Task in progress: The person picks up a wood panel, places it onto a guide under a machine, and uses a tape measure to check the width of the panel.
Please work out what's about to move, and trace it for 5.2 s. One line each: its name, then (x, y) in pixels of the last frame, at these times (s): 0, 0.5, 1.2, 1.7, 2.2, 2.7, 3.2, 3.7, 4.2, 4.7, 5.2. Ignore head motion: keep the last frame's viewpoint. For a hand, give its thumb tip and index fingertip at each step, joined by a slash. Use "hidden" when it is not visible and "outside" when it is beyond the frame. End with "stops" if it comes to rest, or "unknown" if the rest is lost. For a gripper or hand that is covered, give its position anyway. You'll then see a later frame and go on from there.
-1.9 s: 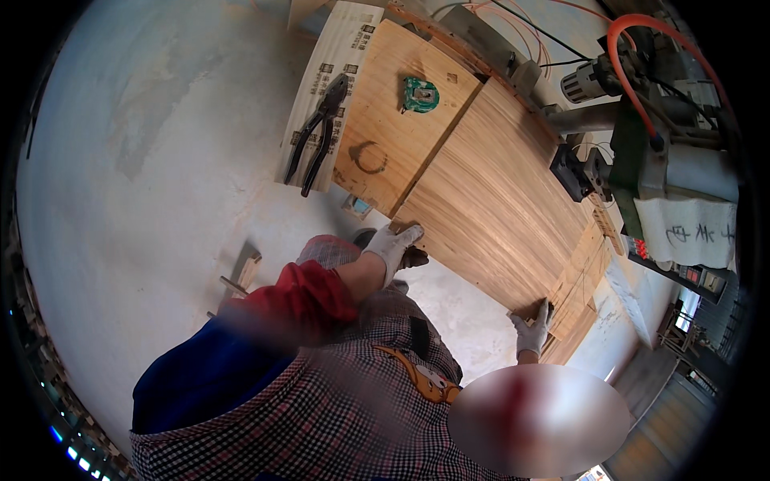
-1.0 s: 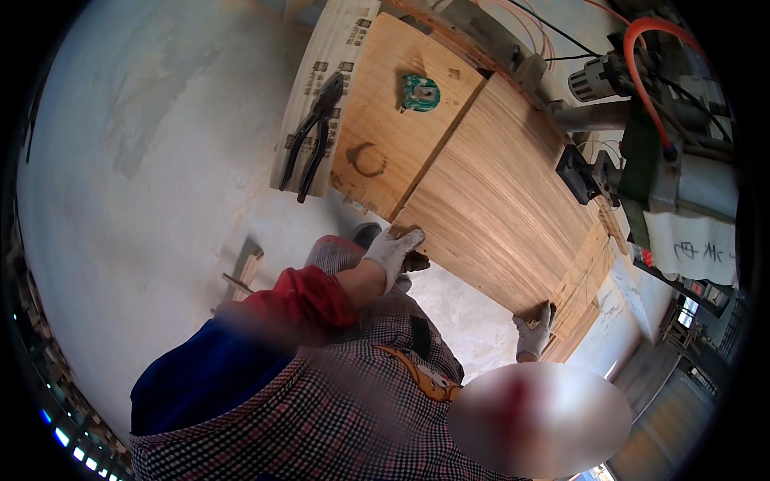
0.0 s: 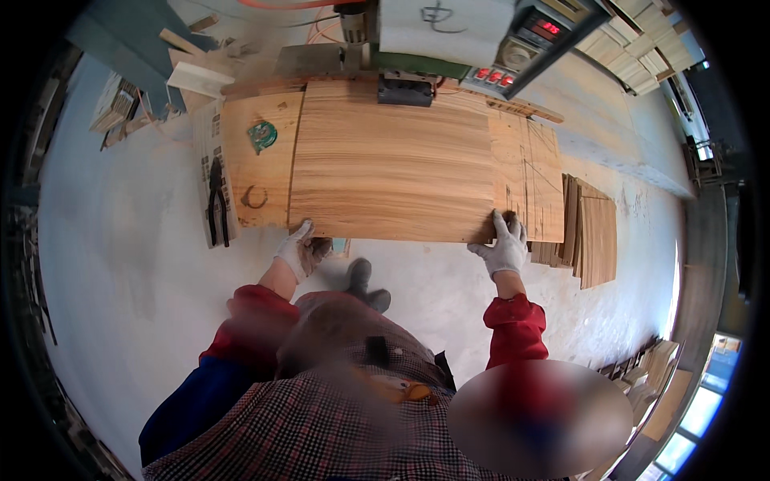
wood panel: (392, 162) (396, 163) (395, 168) (397, 163) (395, 162) (394, 159) (393, 165) (456, 312) (406, 418) (428, 425) (436, 412)
left hand: (307, 219)/(315, 227) (304, 217)/(313, 223) (302, 217)/(314, 230) (304, 215)/(317, 229) (303, 213)/(314, 221) (306, 211)/(316, 219) (315, 215)/(329, 230) (362, 265)/(361, 271) (427, 318)/(427, 315) (434, 334)/(431, 329) (495, 332)/(490, 329)
right hand: (474, 249)/(498, 212) (469, 248)/(496, 212) (468, 249)/(494, 214) (469, 248)/(496, 214) (469, 245)/(495, 212) (469, 243)/(495, 207) (464, 251)/(491, 221) (451, 390)/(446, 385) (394, 418)/(390, 413) (407, 425)/(411, 420) (433, 396)/(431, 392)

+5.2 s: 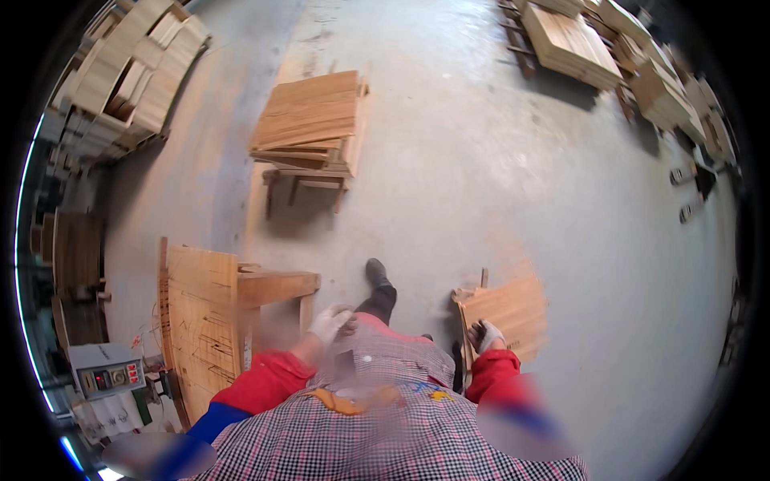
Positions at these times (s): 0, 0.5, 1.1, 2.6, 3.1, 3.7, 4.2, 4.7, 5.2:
wood panel: (308, 109) (308, 109) (302, 119) (224, 332) (206, 367) (209, 377) (214, 392) (221, 397) (214, 425)
left hand: (347, 313)/(350, 311) (286, 232)/(289, 232) (289, 248)/(294, 251) (270, 401)/(278, 394) (261, 407)/(270, 404) (261, 416)/(268, 412) (260, 433)/(267, 427) stops
right hand: (482, 319)/(476, 320) (397, 194)/(397, 194) (353, 127)/(352, 141) (242, 280)/(253, 277) (259, 293)/(228, 281) (261, 298)/(224, 282) (259, 321)/(223, 305) (259, 330)/(224, 312) unknown

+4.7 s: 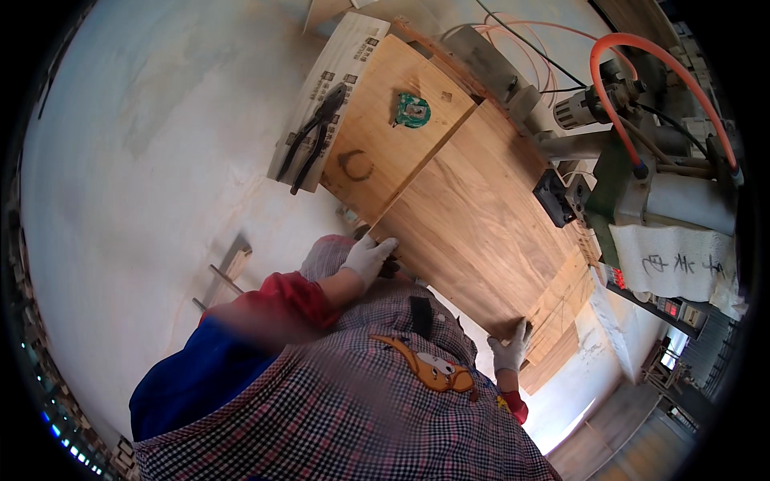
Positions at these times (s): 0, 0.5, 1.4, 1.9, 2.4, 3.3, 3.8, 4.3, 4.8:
left hand: (394, 238)/(393, 247) (396, 241)/(396, 242) (399, 232)/(396, 233) (388, 211)/(386, 223) (383, 210)/(381, 218) (378, 211)/(378, 220) stops

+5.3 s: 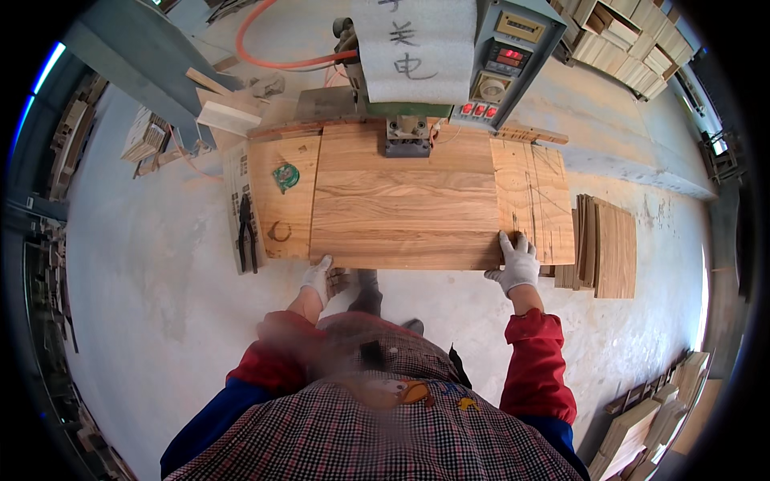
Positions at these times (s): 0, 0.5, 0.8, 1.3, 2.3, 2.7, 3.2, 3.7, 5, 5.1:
wood panel: (407, 198) (406, 197) (405, 197) (408, 195) (407, 199) (409, 198) (405, 195) (407, 201) (429, 448) (428, 455)
left hand: (328, 255)/(336, 261) (326, 252)/(337, 262) (324, 250)/(334, 258) (330, 248)/(341, 259) (322, 245)/(334, 254) (320, 246)/(331, 255) (321, 247)/(331, 256) (321, 248)/(332, 257) (463, 348)/(463, 343) (459, 344)/(459, 340)
right hand: (491, 276)/(505, 234) (491, 276)/(506, 233) (489, 274)/(503, 231) (476, 271)/(494, 234) (476, 273)/(489, 230) (476, 272)/(487, 230) unknown

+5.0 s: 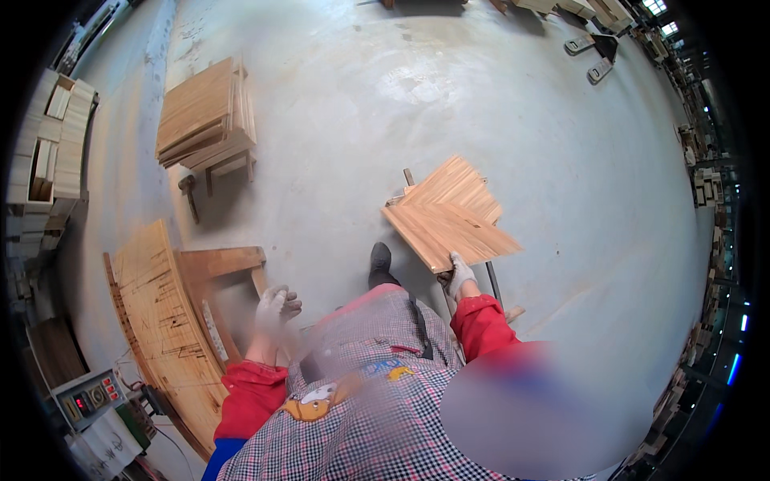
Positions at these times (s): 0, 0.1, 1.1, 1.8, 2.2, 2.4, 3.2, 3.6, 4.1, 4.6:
wood panel: (448, 234) (463, 224) (432, 186) hidden hidden hidden hidden hidden hidden hidden
wood panel: (195, 105) (195, 105) (195, 105) (198, 112) (201, 115) (205, 110) (162, 102) (169, 88) (163, 93) (199, 234)
left hand: (280, 292)/(281, 288) (281, 293)/(282, 290) (258, 200)/(263, 202) (166, 225)/(166, 227) (176, 233)/(178, 237) (177, 232)/(176, 236) (177, 151)/(157, 149) (165, 131)/(158, 128) (147, 136)/(147, 140) (226, 267)/(227, 265)
right hand: (451, 252)/(446, 258) (468, 237)/(461, 243) (419, 177)/(417, 179) (243, 134)/(251, 121) (251, 124)/(260, 114) (254, 102)/(259, 102) (173, 83)/(182, 82) (158, 71)/(164, 92) (249, 138)/(258, 156) (222, 142)/(227, 148)

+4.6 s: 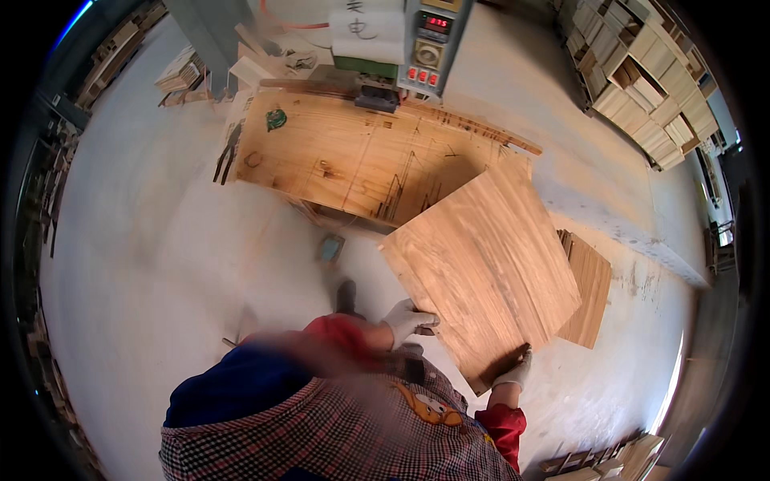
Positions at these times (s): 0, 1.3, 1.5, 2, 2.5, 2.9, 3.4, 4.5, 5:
wood panel: (484, 269) (337, 124) (339, 122) (340, 142) (341, 149) (341, 150) (344, 152) stops
left hand: (435, 317)/(436, 312) (301, 200)/(310, 210) (300, 198)/(310, 209) (307, 198)/(315, 210) stops
right hand: (529, 347)/(522, 341) (436, 259)/(465, 224) stops

